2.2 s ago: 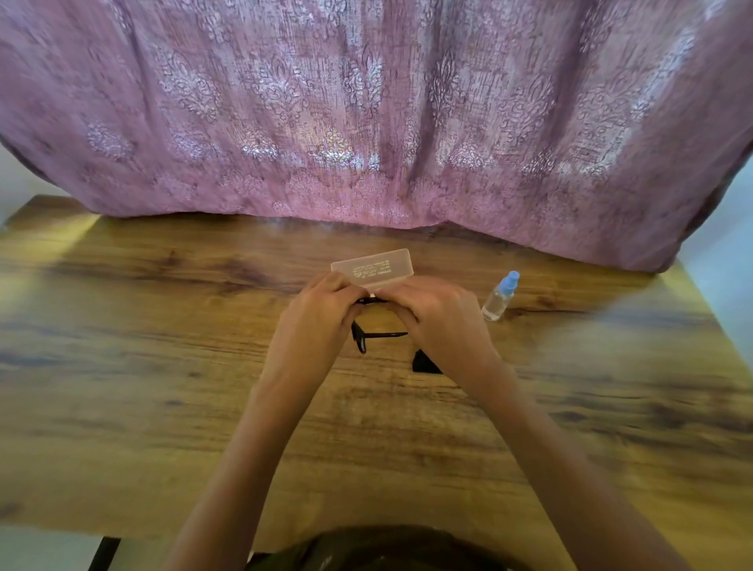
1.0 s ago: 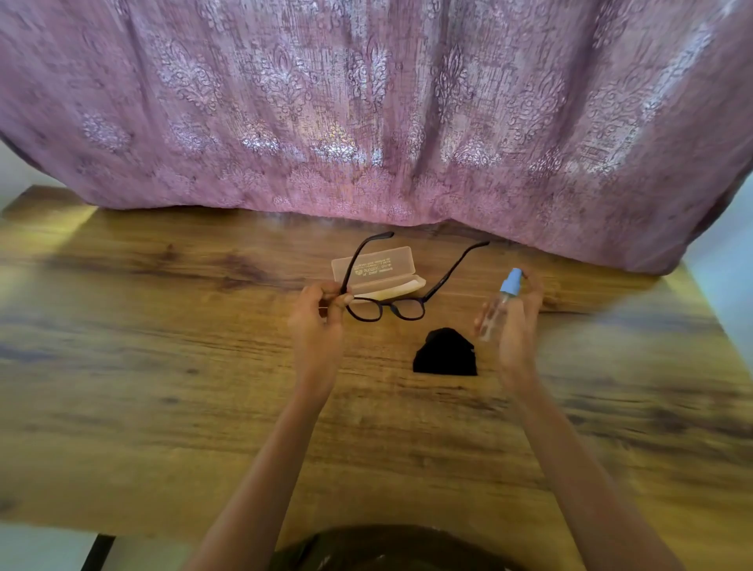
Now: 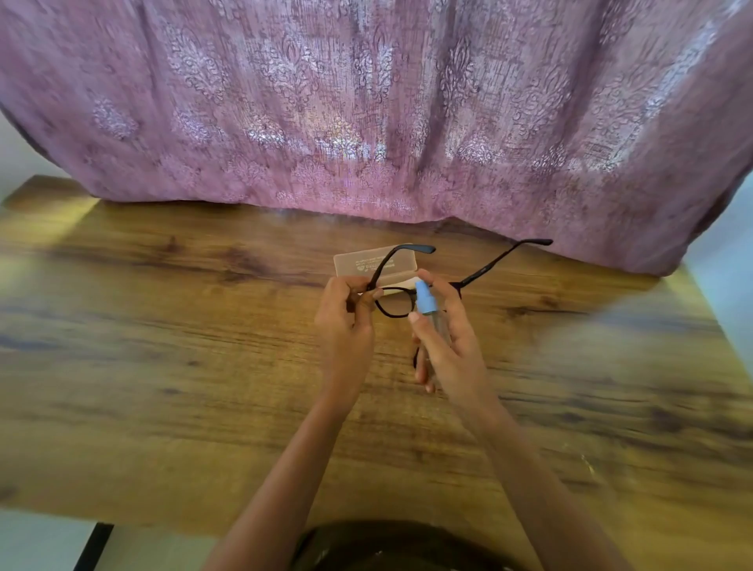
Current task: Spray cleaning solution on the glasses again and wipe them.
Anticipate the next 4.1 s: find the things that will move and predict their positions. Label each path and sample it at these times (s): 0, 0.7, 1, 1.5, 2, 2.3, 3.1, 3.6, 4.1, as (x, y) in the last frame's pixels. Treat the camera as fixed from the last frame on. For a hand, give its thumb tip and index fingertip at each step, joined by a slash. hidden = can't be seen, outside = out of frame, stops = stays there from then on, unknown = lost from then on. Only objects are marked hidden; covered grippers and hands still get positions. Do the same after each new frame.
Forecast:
small clear spray bottle with blue top: (433, 318) (417, 318) (425, 313) (434, 308) (466, 308) (468, 305) (487, 304) (506, 315) (503, 313)
right hand: (412, 312)/(419, 273) (400, 322)/(401, 274) (405, 314)/(410, 276) (407, 317)/(419, 267) (450, 323)/(453, 276) (441, 323)/(453, 274) (467, 314)/(475, 271) (491, 315)/(505, 309) (484, 318)/(499, 312)

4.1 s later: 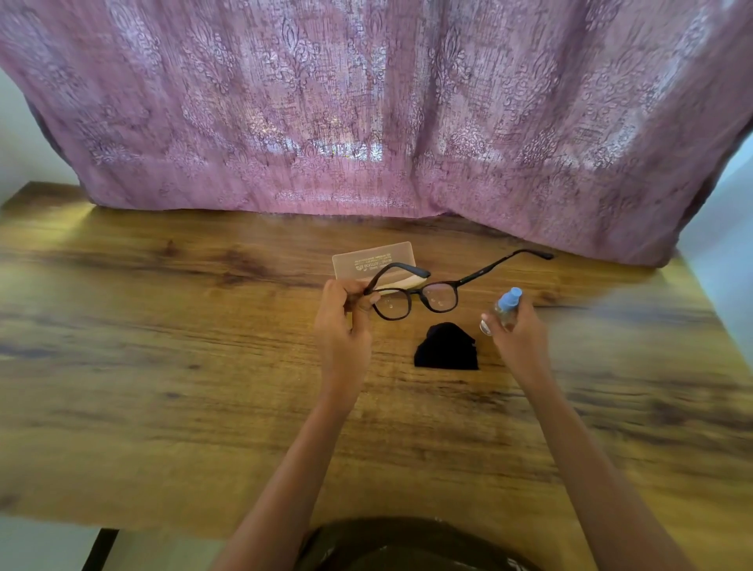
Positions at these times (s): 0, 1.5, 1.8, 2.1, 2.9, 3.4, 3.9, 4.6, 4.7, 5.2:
black-framed glasses: (415, 292) (408, 286) (402, 286) (392, 284) (396, 286) (409, 290) stops
black cleaning cloth: (446, 348) (446, 348) (446, 348) (446, 348) (421, 333) (411, 324) (401, 325) stops
left hand: (369, 293)/(367, 293) (365, 303)/(362, 308) (359, 302)/(364, 306) (351, 302)/(356, 309) (356, 302)/(363, 313) (369, 303)/(375, 317) (372, 305)/(379, 311) stops
right hand: (483, 314)/(498, 309) (461, 273)/(450, 265) (451, 273)/(447, 265) (454, 350)/(473, 353) (431, 349)/(424, 319) (415, 310)/(421, 300) (398, 318)/(404, 298) (391, 327)/(391, 308) (390, 322)/(389, 304) (387, 317)/(386, 299)

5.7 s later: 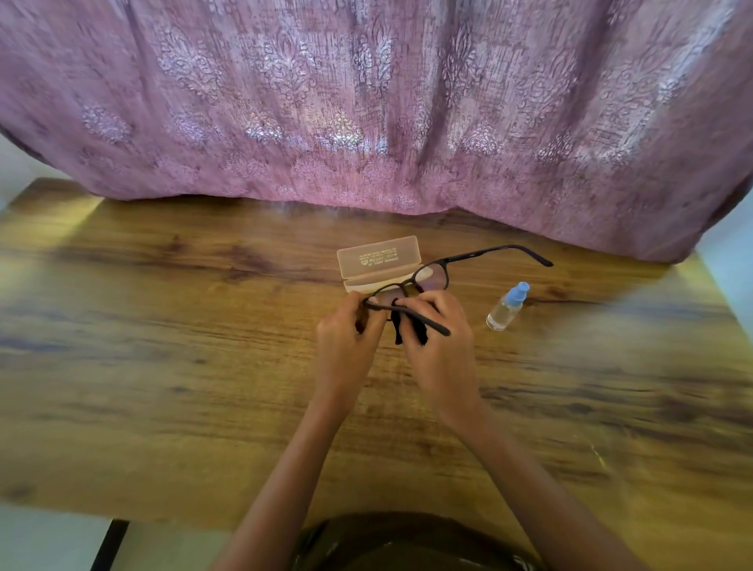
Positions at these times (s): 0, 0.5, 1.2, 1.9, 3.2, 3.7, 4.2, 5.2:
black-framed glasses: (408, 281) (410, 280) (410, 283) (401, 284) (402, 312) (401, 308) (399, 312) (389, 315)
black cleaning cloth: (409, 326) (411, 325) (408, 316) (427, 322) (435, 317) (431, 320) (431, 312) (418, 325)
left hand: (378, 305)/(379, 305) (378, 302)/(379, 303) (378, 303)/(377, 302) (366, 309)/(371, 304) (399, 306)/(403, 321) (398, 301)/(401, 318) (395, 307)/(399, 322) (384, 307)/(384, 323)
right hand: (403, 318)/(404, 301) (406, 316)/(406, 299) (404, 305)/(403, 287) (427, 303)/(425, 293) (431, 297)/(434, 281) (423, 315)/(416, 294) (426, 312)/(420, 289) (413, 321)/(400, 304)

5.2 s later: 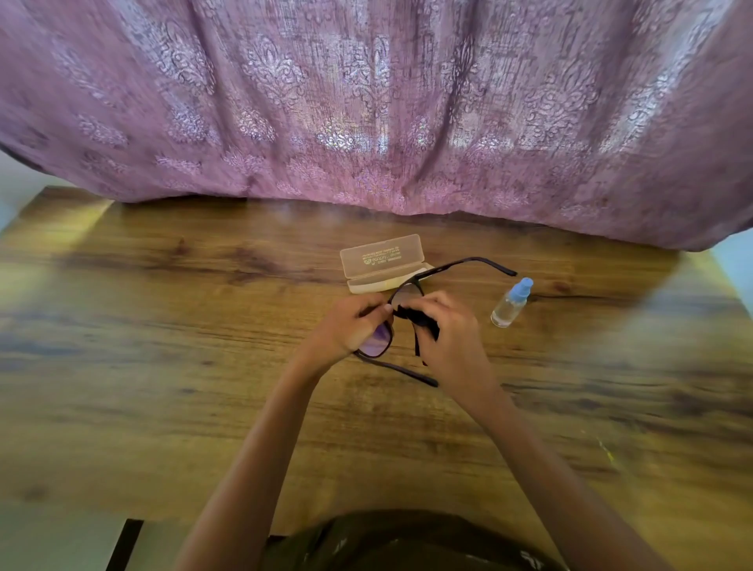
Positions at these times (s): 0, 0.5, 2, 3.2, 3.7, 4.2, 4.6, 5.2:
black-framed glasses: (392, 313) (394, 314) (393, 312) (389, 312) (376, 300) (374, 299) (378, 304) (372, 302)
black cleaning cloth: (421, 323) (428, 312) (421, 322) (423, 327) (402, 350) (425, 331) (431, 314) (425, 300)
left hand: (387, 306)/(388, 322) (392, 308)/(388, 326) (392, 308)/(392, 326) (385, 305)/(389, 323) (368, 288)/(375, 312) (370, 273)/(366, 283) (389, 302)/(391, 301) (382, 296)/(386, 297)
right hand: (416, 319)/(402, 302) (422, 307)/(417, 285) (413, 314)/(401, 300) (415, 316)/(405, 302) (390, 335)/(391, 319) (411, 303)/(406, 291) (423, 289)/(415, 275) (419, 270)/(427, 259)

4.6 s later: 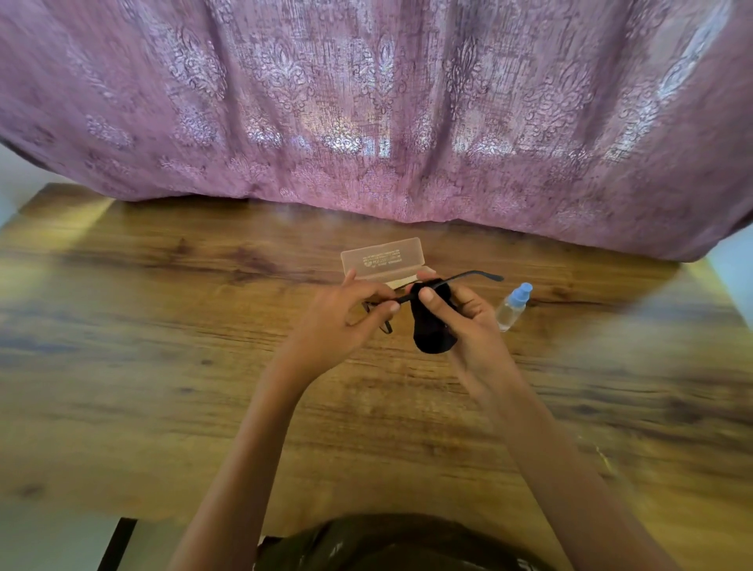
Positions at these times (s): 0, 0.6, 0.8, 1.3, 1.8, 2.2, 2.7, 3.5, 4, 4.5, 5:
black-framed glasses: (379, 306) (373, 304) (373, 306) (370, 300) (361, 297) (357, 298) (365, 308) (410, 272) (405, 239) (395, 244) (364, 236)
black cleaning cloth: (432, 317) (426, 303) (417, 295) (412, 289) (455, 281) (461, 288) (402, 313) (439, 274) (418, 295) (386, 309) (381, 357)
left hand: (390, 304)/(392, 304) (383, 299)/(387, 299) (383, 297)/(387, 300) (388, 291)/(392, 289) (376, 287)/(381, 282) (370, 284)/(375, 282) (373, 248)/(377, 257) (377, 321)/(394, 308) (370, 272)/(379, 276) (386, 266)/(388, 261) (355, 244)/(361, 248)
right hand: (424, 292)/(417, 277) (420, 273)/(429, 262) (415, 273)/(411, 262) (414, 286)/(403, 274) (455, 270)/(448, 261) (459, 284)/(459, 264) (398, 304)/(408, 287) (443, 263)/(435, 260) (433, 281)/(417, 279) (387, 289)/(386, 280) (367, 343)/(376, 339)

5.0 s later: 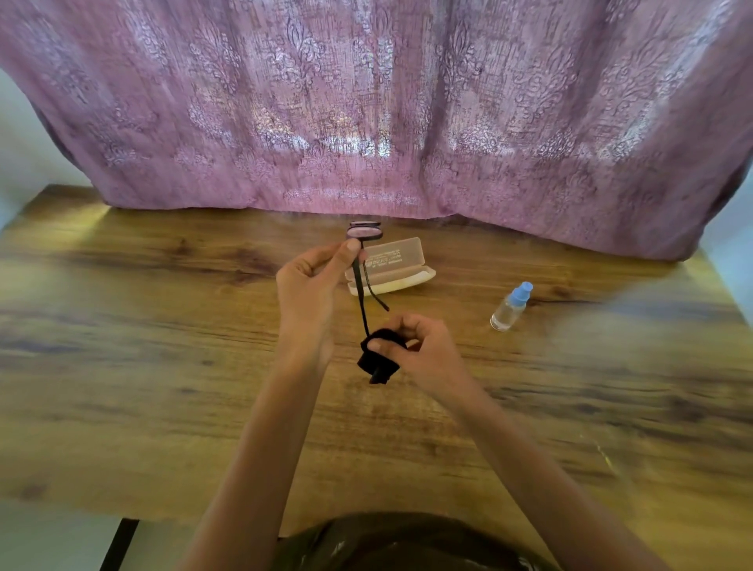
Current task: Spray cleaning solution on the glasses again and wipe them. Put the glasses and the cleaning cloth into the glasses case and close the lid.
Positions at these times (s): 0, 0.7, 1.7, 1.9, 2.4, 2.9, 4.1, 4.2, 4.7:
black-framed glasses: (364, 235) (398, 230) (440, 300) (432, 292) (416, 283) (402, 292) (402, 305) (403, 302) (414, 296)
black cleaning cloth: (381, 356) (435, 327) (443, 330) stops
left hand: (355, 243)/(361, 247) (370, 266)/(376, 259) (380, 314)/(390, 306) (377, 296)/(386, 275) (362, 252)/(366, 254) (352, 263)/(355, 261) (359, 298)/(371, 305) (358, 289)/(368, 300) (351, 263)/(334, 255)
right hand: (368, 342)/(376, 338) (432, 318)/(433, 306) (464, 258)/(459, 264) (470, 260)/(467, 253) (464, 265)/(466, 260) (445, 280)/(441, 274) (443, 295)/(437, 278) (444, 292)/(440, 278) (455, 289)/(451, 279)

